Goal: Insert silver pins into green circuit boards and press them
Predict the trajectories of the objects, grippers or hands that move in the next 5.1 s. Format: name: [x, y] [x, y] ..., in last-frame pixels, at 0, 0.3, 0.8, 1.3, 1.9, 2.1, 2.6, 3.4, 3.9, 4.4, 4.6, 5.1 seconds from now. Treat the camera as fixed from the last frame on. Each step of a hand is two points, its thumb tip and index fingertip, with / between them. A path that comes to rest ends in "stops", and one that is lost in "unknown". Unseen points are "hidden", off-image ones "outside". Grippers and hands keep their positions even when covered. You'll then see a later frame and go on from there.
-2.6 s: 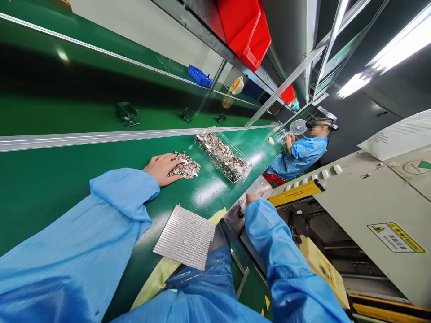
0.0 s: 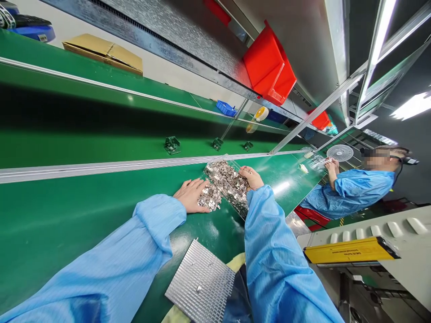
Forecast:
clear plastic tray of pins: [234, 184] [242, 190] stops
left hand: [210, 212]/[209, 181] [210, 214]/[205, 176] [210, 211]/[205, 177] [209, 215]/[207, 178] [209, 199]/[206, 178] [208, 195]/[205, 177] [201, 178]/[198, 169] [210, 187]/[210, 176] [211, 195]/[208, 170] [210, 201]/[209, 174] [209, 200]/[209, 174] [194, 168]/[198, 165]
right hand: [237, 168]/[239, 170] [213, 174]/[215, 173] [204, 188]/[201, 184] [209, 212]/[213, 191] [201, 212]/[208, 188] [197, 207]/[205, 185] [226, 179]/[222, 173] [228, 173]/[229, 177] [224, 168]/[227, 169] [205, 185]/[203, 182] [204, 186]/[202, 183] [212, 187]/[210, 184]

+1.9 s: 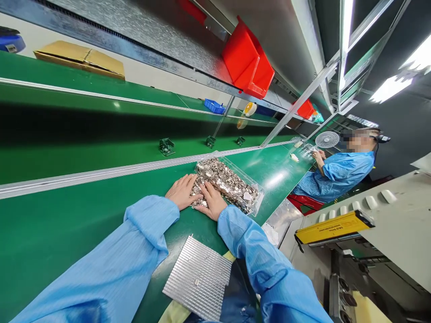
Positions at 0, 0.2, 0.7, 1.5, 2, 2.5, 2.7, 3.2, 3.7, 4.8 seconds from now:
ribbed silver plate: [198, 279] [198, 279] [198, 279] [198, 279] [198, 279] [198, 279] [198, 279] [198, 279] [198, 279] [189, 277]
left hand: [202, 195]/[197, 175] [200, 192]/[197, 175] [192, 176]/[189, 167] [202, 183]/[201, 173] [203, 191]/[199, 167] [203, 198]/[200, 171] [202, 197]/[200, 171] [184, 166]/[188, 163] [178, 198]/[171, 190] [179, 251]/[183, 242]
right hand: [195, 209]/[200, 185] [191, 205]/[197, 182] [216, 174]/[213, 169] [220, 169]/[221, 172] [213, 163]/[217, 164] [197, 182]/[195, 180] [196, 184]/[195, 181] [204, 183]/[202, 181] [206, 206]/[213, 210] outside

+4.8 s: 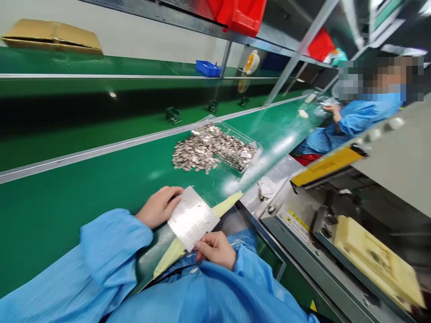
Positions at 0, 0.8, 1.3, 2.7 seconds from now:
ribbed silver plate: [193, 218] [173, 223] [155, 221] [139, 211]
left hand: [180, 200]/[183, 195] [157, 209]/[156, 202] [123, 225]/[122, 218] [113, 217]/[108, 213]
right hand: [188, 243]/[194, 255] [180, 247]/[182, 259] [173, 231]/[179, 241] [197, 276]/[188, 278]

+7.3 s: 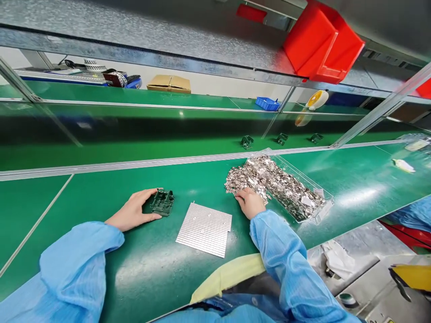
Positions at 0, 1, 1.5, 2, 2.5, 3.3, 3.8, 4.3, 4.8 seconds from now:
green circuit board: [162, 202] [219, 264] [220, 272] [221, 273] [219, 274] [219, 273] [221, 275] [222, 273] [224, 277]
left hand: [160, 213]/[160, 191] [223, 274]/[218, 248] [221, 282]/[221, 254] [218, 276]/[220, 256] [219, 272]/[219, 257] [220, 271]/[219, 256] [221, 271]/[221, 256] [221, 273]/[221, 256] [221, 278]/[223, 256]
right hand: [238, 196]/[234, 197] [234, 273]/[233, 274] [225, 280]/[224, 284] [225, 276]/[225, 282] [221, 278]/[230, 280] [224, 276]/[234, 281] stops

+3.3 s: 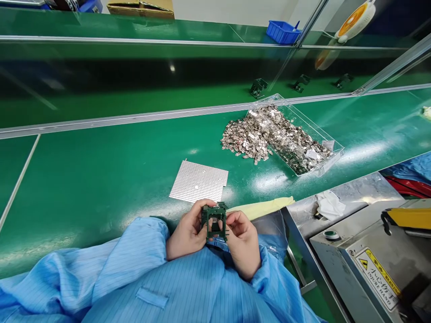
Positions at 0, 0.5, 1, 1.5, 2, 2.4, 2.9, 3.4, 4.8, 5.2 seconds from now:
green circuit board: [214, 222] [216, 223] [217, 221] [219, 224] [216, 223] [217, 224] [216, 223] [215, 223] [207, 185] [224, 177]
left hand: [215, 220]/[215, 207] [216, 220]/[217, 207] [216, 221]/[217, 207] [217, 225]/[218, 207] [217, 222]/[217, 209] [218, 224]/[217, 210] [217, 222]/[218, 207] [219, 223]/[216, 210] [209, 194]/[205, 173] [226, 183]/[218, 168]
right hand: [218, 224]/[228, 227] [217, 226]/[228, 226] [219, 223]/[229, 226] [219, 223]/[230, 227] [217, 225]/[228, 228] [217, 226]/[229, 230] [221, 225]/[231, 227] [215, 228]/[233, 235] [229, 192]/[229, 181] [254, 218]/[259, 211]

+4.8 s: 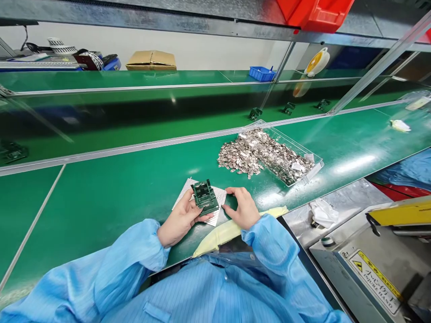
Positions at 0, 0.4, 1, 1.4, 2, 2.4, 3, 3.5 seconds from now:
green circuit board: [205, 197] [219, 190] [220, 201] [224, 205] [226, 211] [228, 215] [226, 215] [291, 261]
left hand: [207, 205]/[203, 188] [220, 194]/[214, 183] [223, 205]/[217, 193] [223, 209]/[221, 197] [224, 214]/[224, 200] [225, 217]/[226, 202] [227, 217]/[225, 204] [279, 257]/[275, 232]
right hand: [227, 205]/[226, 195] [251, 229]/[254, 220] [246, 209]/[244, 211] [239, 224]/[240, 222] [236, 218]/[236, 214] [230, 218]/[241, 208] [235, 218]/[242, 209] [291, 293]/[316, 248]

